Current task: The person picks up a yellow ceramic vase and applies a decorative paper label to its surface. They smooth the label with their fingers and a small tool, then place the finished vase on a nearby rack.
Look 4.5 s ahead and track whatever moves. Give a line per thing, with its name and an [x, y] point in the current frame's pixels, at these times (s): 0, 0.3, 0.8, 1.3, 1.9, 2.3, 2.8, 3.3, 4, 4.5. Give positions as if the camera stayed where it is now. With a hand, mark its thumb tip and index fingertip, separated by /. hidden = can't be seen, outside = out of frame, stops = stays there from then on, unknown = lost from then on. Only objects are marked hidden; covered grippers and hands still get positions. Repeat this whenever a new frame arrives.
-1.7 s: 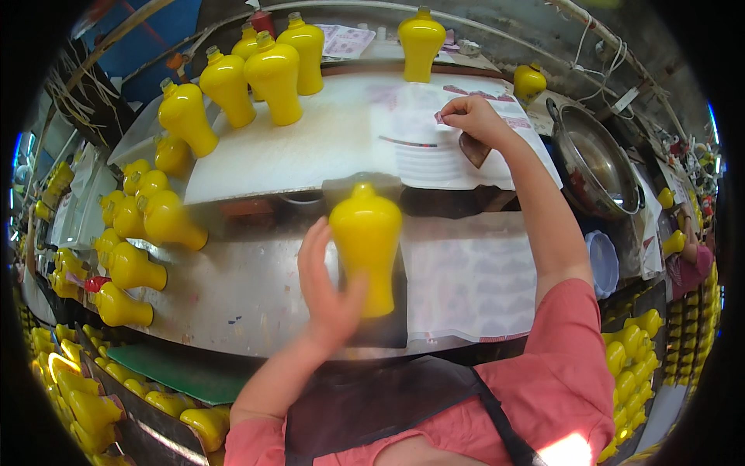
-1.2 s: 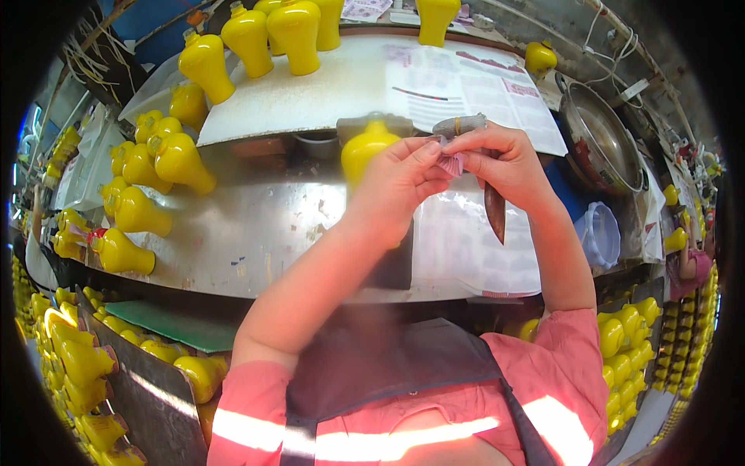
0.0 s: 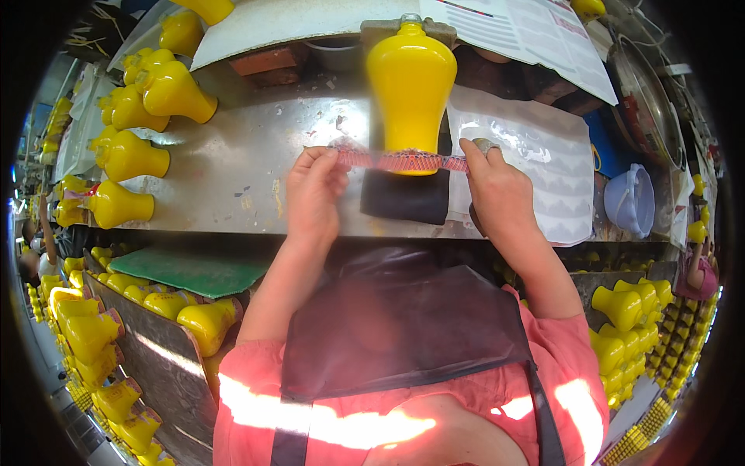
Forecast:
pink patterned label strip: [404, 162] [417, 163] [420, 163] [417, 165] [416, 173] [417, 165] [413, 163] [412, 164] [423, 168] [422, 163]
brown flat scraper: [476, 218] [480, 221] [482, 212] [460, 216] [460, 218] [480, 212] [461, 216] [459, 214] [473, 191] [457, 120]
left hand: [328, 150]/[330, 151] [343, 143]/[333, 126] [400, 144]/[376, 116] [400, 157]/[376, 116] [408, 165]/[382, 117] [387, 147]/[375, 110] [398, 151]/[374, 108] [397, 152]/[372, 111] [403, 159]/[380, 117] [407, 155]/[386, 113]
right hand: [483, 177]/[469, 142] [483, 174]/[471, 144] [482, 159]/[475, 136] [428, 146]/[449, 105] [424, 162]/[447, 109] [444, 144]/[445, 106] [426, 162]/[444, 106] [425, 163]/[444, 109] [480, 124]/[469, 113] [453, 134]/[450, 104]

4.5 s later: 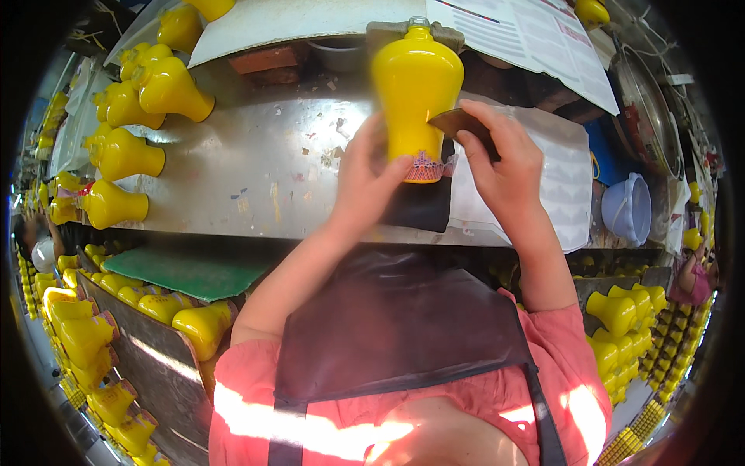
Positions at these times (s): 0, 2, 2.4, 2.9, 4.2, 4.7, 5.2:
brown flat scraper: [462, 127] [429, 266] [466, 174] [441, 135] [450, 215] [450, 218] [460, 213]
left hand: [409, 161]/[388, 116] [393, 197]/[388, 151] [396, 200]/[389, 153] [399, 208]/[390, 157] [413, 160]/[385, 112] [409, 163]/[383, 114] [403, 160]/[379, 116]
right hand: [456, 141]/[455, 110] [430, 225]/[445, 154] [470, 160]/[462, 145] [447, 148]/[444, 130] [427, 158]/[421, 143] [424, 163]/[425, 139] [449, 152]/[435, 141]

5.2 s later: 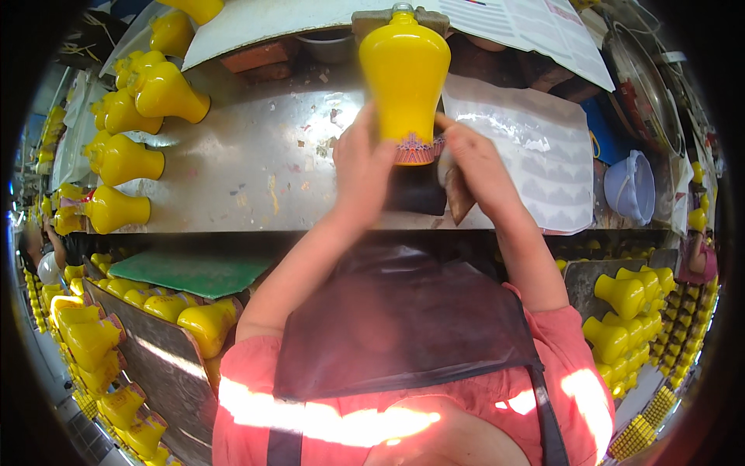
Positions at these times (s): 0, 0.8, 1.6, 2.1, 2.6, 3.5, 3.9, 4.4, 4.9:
brown flat scraper: [459, 196] [403, 138] [438, 247] [448, 218] [437, 206] [443, 209] [444, 210] [450, 209] [465, 192]
left hand: [397, 146]/[371, 104] [396, 182]/[382, 135] [405, 192]/[385, 143] [402, 190]/[382, 139] [403, 188]/[380, 137] [406, 166]/[374, 117] [417, 162]/[399, 128] [406, 152]/[403, 91] [421, 161]/[391, 88]
right hand: [443, 134]/[429, 126] [423, 145]/[416, 119] [434, 195]/[438, 142] [448, 170]/[466, 111] [410, 161]/[452, 84] [410, 156]/[454, 81] [412, 158]/[453, 79] [420, 164]/[443, 82] [440, 139]/[450, 102]

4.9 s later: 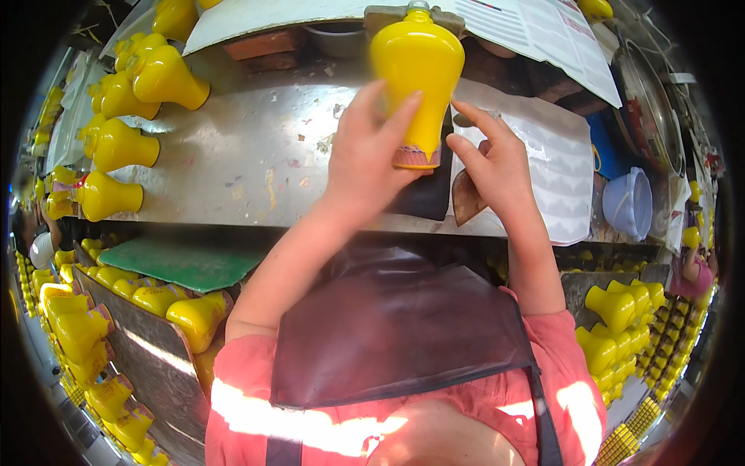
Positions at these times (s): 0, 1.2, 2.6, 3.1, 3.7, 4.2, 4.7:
pink patterned label strip: [416, 156] [424, 155] [431, 157] [414, 155] stops
brown flat scraper: [467, 198] [456, 210] [457, 193] [467, 210] [451, 209] [455, 210] [448, 209]
left hand: [424, 164]/[400, 88] [408, 150]/[384, 91] [419, 154]/[378, 85] [413, 167]/[383, 93] [419, 169]/[396, 101] [395, 143]/[375, 93] [404, 143]/[380, 89]
right hand: [446, 144]/[458, 106] [438, 153]/[445, 155] [437, 127]/[431, 119] [445, 140]/[440, 127] [435, 150]/[433, 123] [432, 146]/[437, 112] [426, 142]/[435, 113]

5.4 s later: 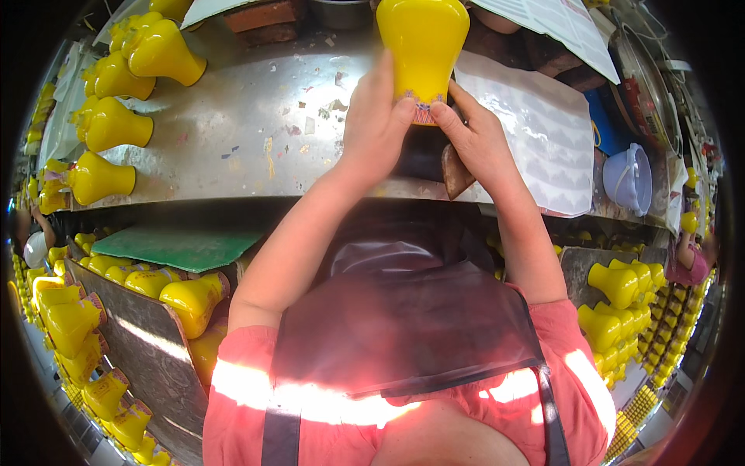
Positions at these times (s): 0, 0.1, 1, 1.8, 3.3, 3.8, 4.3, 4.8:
brown flat scraper: [456, 172] [456, 173] [455, 171] [466, 79] [461, 138] [474, 94] [439, 80] [449, 147]
left hand: [412, 104]/[385, 52] [411, 104]/[384, 52] [413, 103]/[386, 49] [423, 123]/[385, 55] [420, 132]/[415, 66] [416, 122]/[386, 59] [414, 127]/[398, 61] [413, 122]/[410, 56]
right hand: [434, 104]/[438, 78] [435, 104]/[439, 77] [429, 103]/[436, 78] [465, 83]/[472, 55] [468, 120]/[478, 102] [468, 100]/[472, 76] [438, 92]/[438, 69] [455, 131]/[462, 115]

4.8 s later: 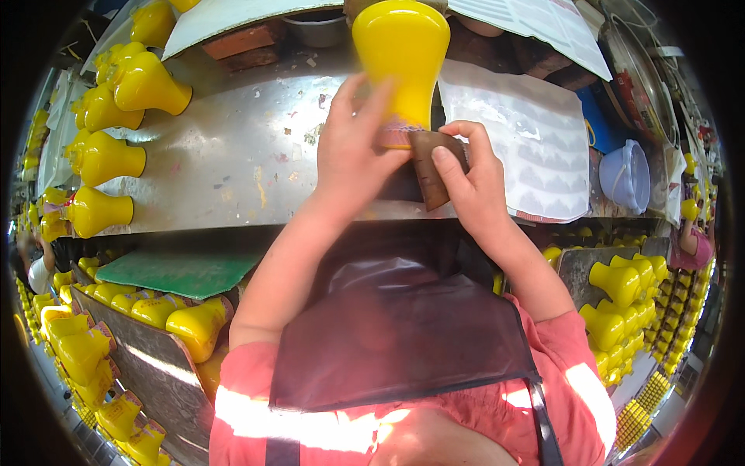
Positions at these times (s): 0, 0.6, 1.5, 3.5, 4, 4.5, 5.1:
pink patterned label strip: [398, 135] [404, 137] [408, 138] [392, 121] [398, 124] [414, 134] [393, 141]
brown flat scraper: [436, 167] [452, 163] [397, 103] [444, 69] [413, 151] [397, 155] [424, 141]
left hand: [399, 142]/[390, 76] [401, 142]/[390, 78] [412, 145]/[390, 72] [406, 134]/[354, 69] [413, 143]/[361, 67] [405, 146]/[387, 74] [415, 146]/[384, 66]
right hand: [442, 150]/[448, 132] [460, 145]/[467, 131] [425, 115]/[416, 97] [451, 72]/[463, 45] [442, 160]/[439, 152] [425, 178]/[412, 161] [437, 132]/[443, 109]

